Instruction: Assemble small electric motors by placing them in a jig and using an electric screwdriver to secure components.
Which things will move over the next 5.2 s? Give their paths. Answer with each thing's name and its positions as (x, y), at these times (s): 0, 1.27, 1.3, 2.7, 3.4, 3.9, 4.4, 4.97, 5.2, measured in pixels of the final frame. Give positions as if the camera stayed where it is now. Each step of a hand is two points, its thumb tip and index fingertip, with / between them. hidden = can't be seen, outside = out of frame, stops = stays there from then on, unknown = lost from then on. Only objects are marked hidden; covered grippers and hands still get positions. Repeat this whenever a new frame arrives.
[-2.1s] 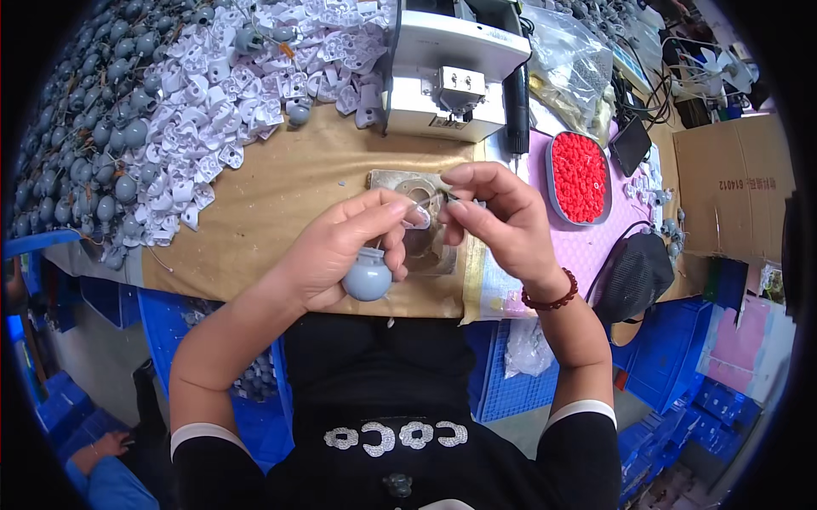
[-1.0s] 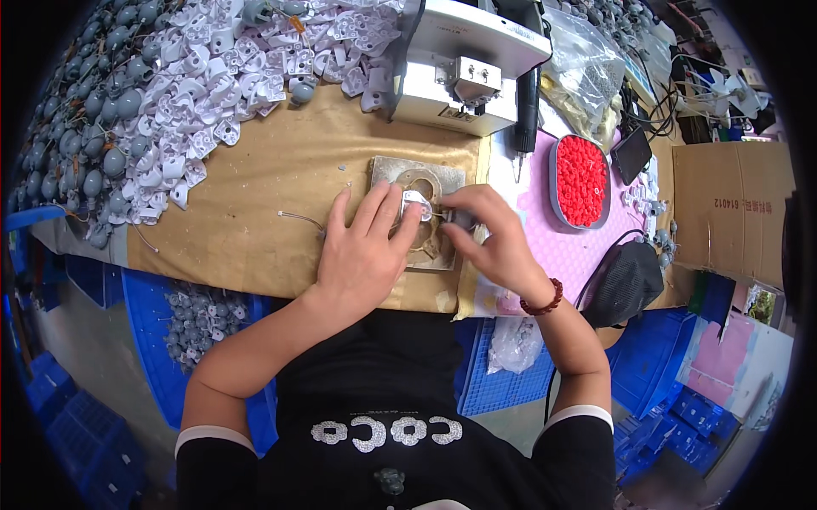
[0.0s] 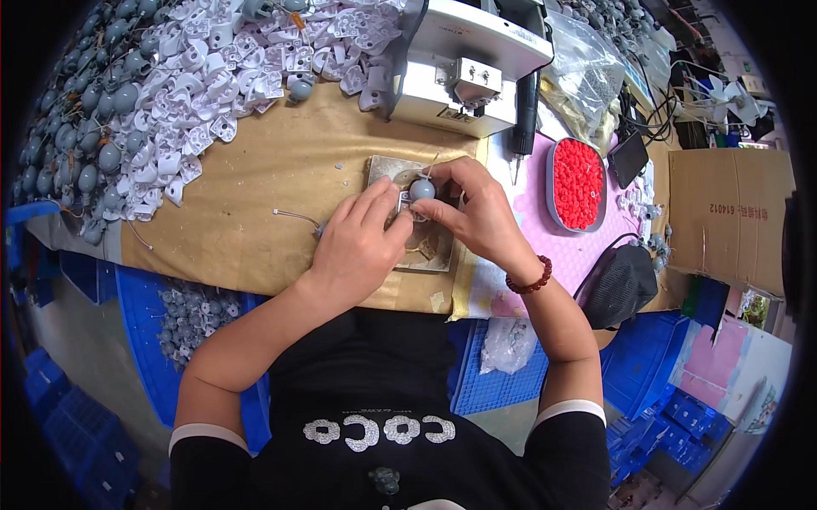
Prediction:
black electric screwdriver: (525, 108) (549, 31) (536, 27) (578, 155) (567, 102) (530, 124) stops
white plastic housing: (405, 203) (420, 211) (420, 211) (415, 205) (415, 212) (406, 207) hidden hidden hidden
white plastic housing: (370, 99) (370, 99) (370, 99) (370, 99) (370, 99) (370, 99) (370, 99) (356, 116) (321, 148)
left hand: (393, 236)/(402, 216) (407, 216)/(415, 190) (407, 216)/(415, 190) (410, 218)/(413, 194) (406, 216)/(414, 180) (400, 215)/(409, 185) (241, 249)/(249, 219) (343, 126)/(356, 99) (308, 154)/(313, 137)
right hand: (422, 206)/(432, 170) (505, 6)/outside (487, 4)/(499, 1) (435, 181)/(503, 100) (554, 105)/(561, 94) (431, 144)/(428, 145) (578, 192)/(578, 183) stops

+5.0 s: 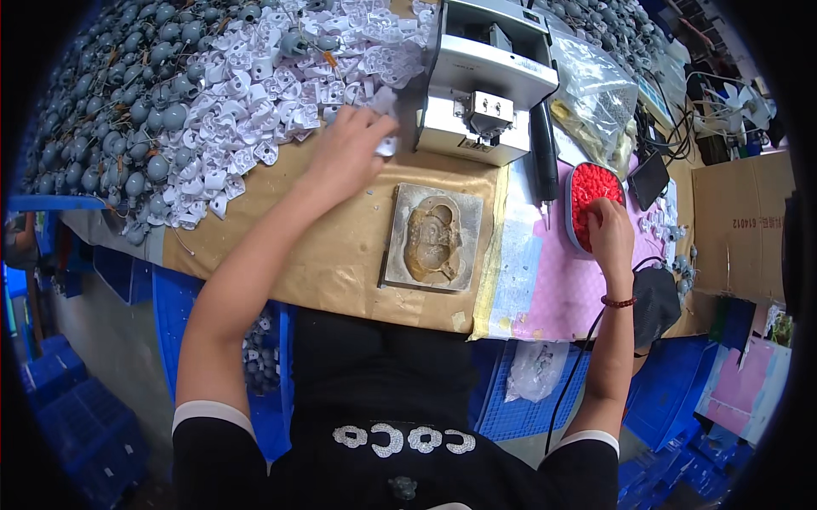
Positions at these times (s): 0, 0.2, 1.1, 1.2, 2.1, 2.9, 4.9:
white plastic housing: (386, 145) (354, 173) (433, 240) (437, 224) (428, 227) stops
large grey plastic bulb with cord: (295, 42) (295, 42) (295, 42) (295, 42) (299, 41) (361, 196) (403, 275)
left hand: (374, 154)/(385, 129) (342, 179)/(346, 164) (429, 249)/(440, 222) (431, 242)/(440, 214) (316, 62)/(317, 46) (355, 181)/(369, 161) (412, 293)/(416, 255)
right hand: (594, 215)/(594, 210) (595, 215)/(594, 210) (449, 242)/(460, 231) (438, 244)/(453, 235) (434, 250)/(434, 230) (398, 159)/(383, 137) (454, 258)/(432, 231)

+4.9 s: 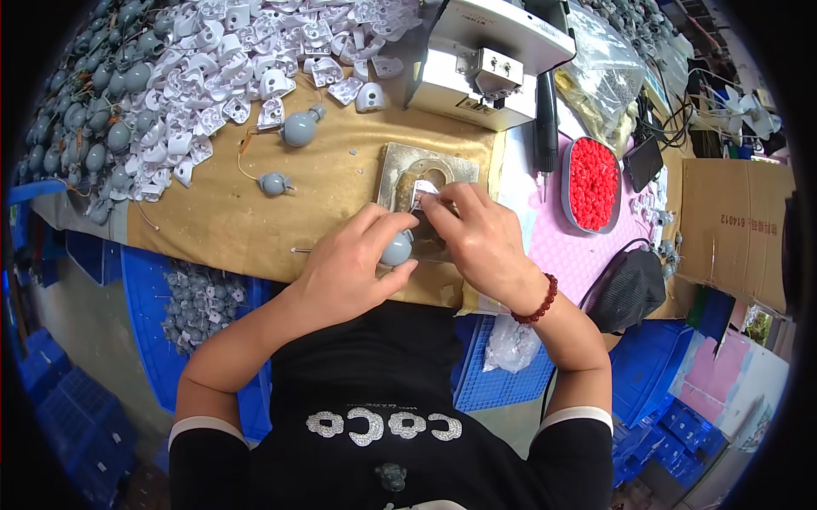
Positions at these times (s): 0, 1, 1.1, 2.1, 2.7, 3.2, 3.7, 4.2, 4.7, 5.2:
black electric screwdriver: (545, 121) (545, 121) (545, 121) (545, 121) (545, 121) (545, 119) (668, 71) (594, 84) (603, 129) (607, 172)
white plastic housing: (424, 194) (427, 196) (427, 195) (418, 191) (430, 196) (440, 200) (437, 202) stops
small grey plastic ball: hidden (507, 192) (508, 186) (436, 174) (441, 179) (441, 181) (439, 182) (439, 182) (433, 186) (432, 186)
left hand: (401, 267)/(407, 224) (404, 224)/(427, 198) (404, 224)/(427, 198) (400, 227)/(421, 202) (420, 209)/(431, 179) stops
right hand: (448, 228)/(426, 198) (506, 196)/(498, 178) (505, 197)/(496, 175) (430, 195)/(445, 159) (434, 192)/(455, 152) (528, 89)/(555, 71) (629, 40)/(654, 16) (517, 58)/(537, 29) (482, 134)/(529, 60) (459, 177)/(487, 135)

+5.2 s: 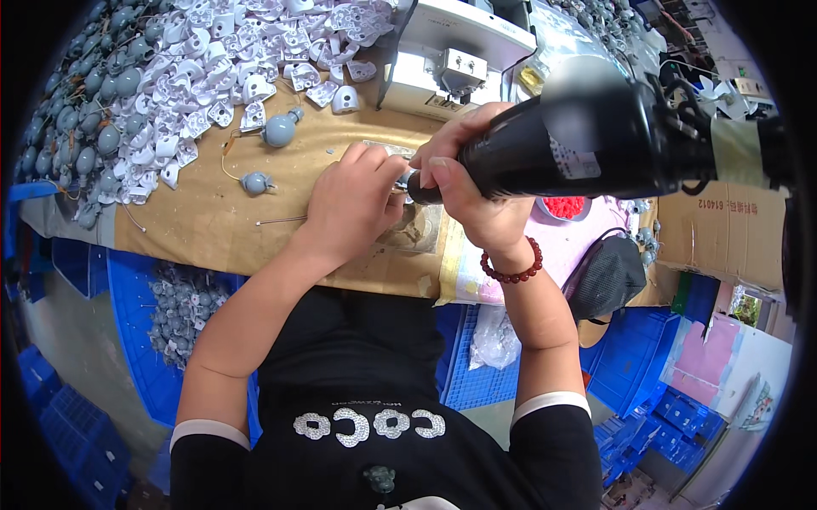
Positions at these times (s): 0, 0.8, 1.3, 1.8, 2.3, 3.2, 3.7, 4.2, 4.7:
black electric screwdriver: (562, 147) (557, 104) (515, 95) stops
white plastic housing: (345, 99) (345, 99) (345, 99) (345, 99) (352, 95) (399, 190) stops
large grey plastic bulb with cord: (280, 131) (280, 131) (280, 131) (280, 131) (280, 131) (280, 131) (281, 135) (147, 264) (325, 243)
left hand: (392, 198)/(400, 170) (396, 199)/(402, 168) (395, 203)/(405, 177) (282, 274)/(298, 244) (331, 120)/(347, 99) (391, 204)/(393, 178) (266, 151)/(291, 109) (74, 261)/(126, 229) (347, 247)/(361, 240)
right hand: (424, 161)/(446, 121) (554, 79)/(553, 80) (424, 172)/(427, 163) (485, 155)/(471, 151) (500, 203)/(495, 199) (554, 176)/(556, 169) (530, 170)/(531, 151) (397, 207)/(403, 193) (415, 256)/(385, 234)

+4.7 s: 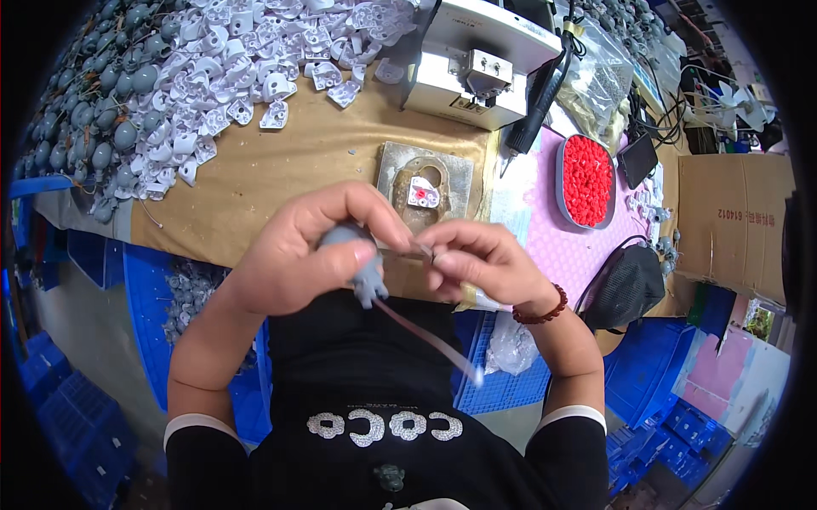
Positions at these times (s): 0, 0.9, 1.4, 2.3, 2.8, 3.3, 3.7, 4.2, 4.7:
black electric screwdriver: (539, 102) (539, 102) (539, 102) (539, 102) (539, 102) (539, 102) (539, 102) (572, 86) (574, 23)
large grey plastic bulb with cord: (347, 250) (379, 235) hidden hidden (342, 198) hidden hidden hidden hidden
small grey plastic ball: hidden hidden hidden (498, 183) (466, 186) (436, 177) stops
left hand: (370, 255)/(384, 247) (384, 254)/(400, 247) (387, 226)/(418, 191) (403, 217)/(411, 201) (397, 218)/(419, 197) (395, 217)/(414, 199) (411, 202)/(424, 173) stops
right hand: (438, 264)/(408, 240) (441, 209)/(427, 193) (451, 229)/(432, 201) (487, 194)/(491, 180) (464, 202)/(468, 170) (432, 199)/(441, 154) (471, 153)/(496, 113) (553, 76)/(597, 72) (523, 1)/(527, 11)

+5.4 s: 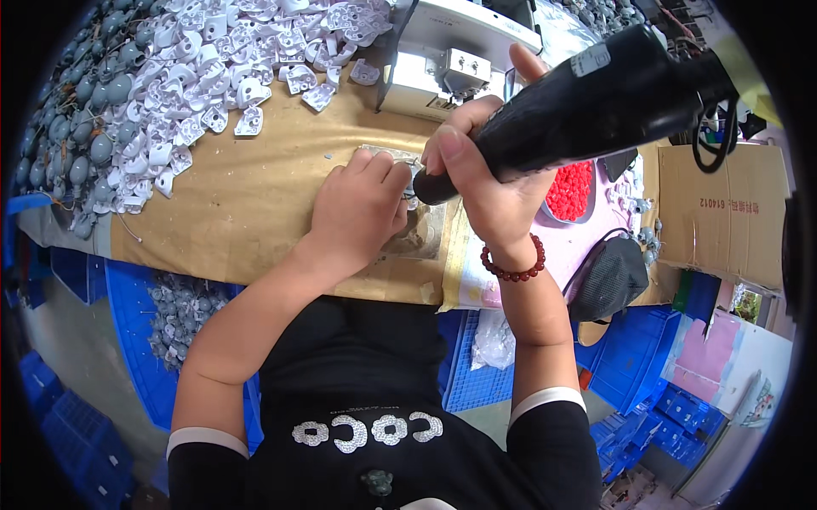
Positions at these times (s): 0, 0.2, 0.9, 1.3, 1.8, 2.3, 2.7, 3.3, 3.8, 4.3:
black electric screwdriver: (562, 121) (565, 137) (559, 133) (512, 107) stops
small grey plastic ball: hidden hidden (410, 183) (415, 188) (413, 195) (210, 322) hidden hidden hidden hidden
white plastic housing: (249, 122) (249, 122) (249, 122) (249, 122) (249, 122) (249, 122) (253, 121) (344, 152) (401, 201) (399, 196)
left hand: (396, 200)/(402, 183) (394, 203)/(399, 185) (397, 202)/(399, 174) (395, 208)/(402, 180) (395, 211)/(405, 188) (204, 312)/(209, 287) (260, 134)/(241, 122) (348, 173)/(342, 149) (396, 214)/(415, 172) (257, 10)/(262, 1)
right hand: (434, 138)/(456, 137) (426, 153)/(447, 151) (460, 141)/(505, 91) (533, 100)/(542, 90) (439, 144)/(437, 144) (431, 175)/(419, 169) (552, 161)/(551, 151) (576, 178)/(577, 174) (417, 212)/(419, 202) (412, 218)/(407, 202)

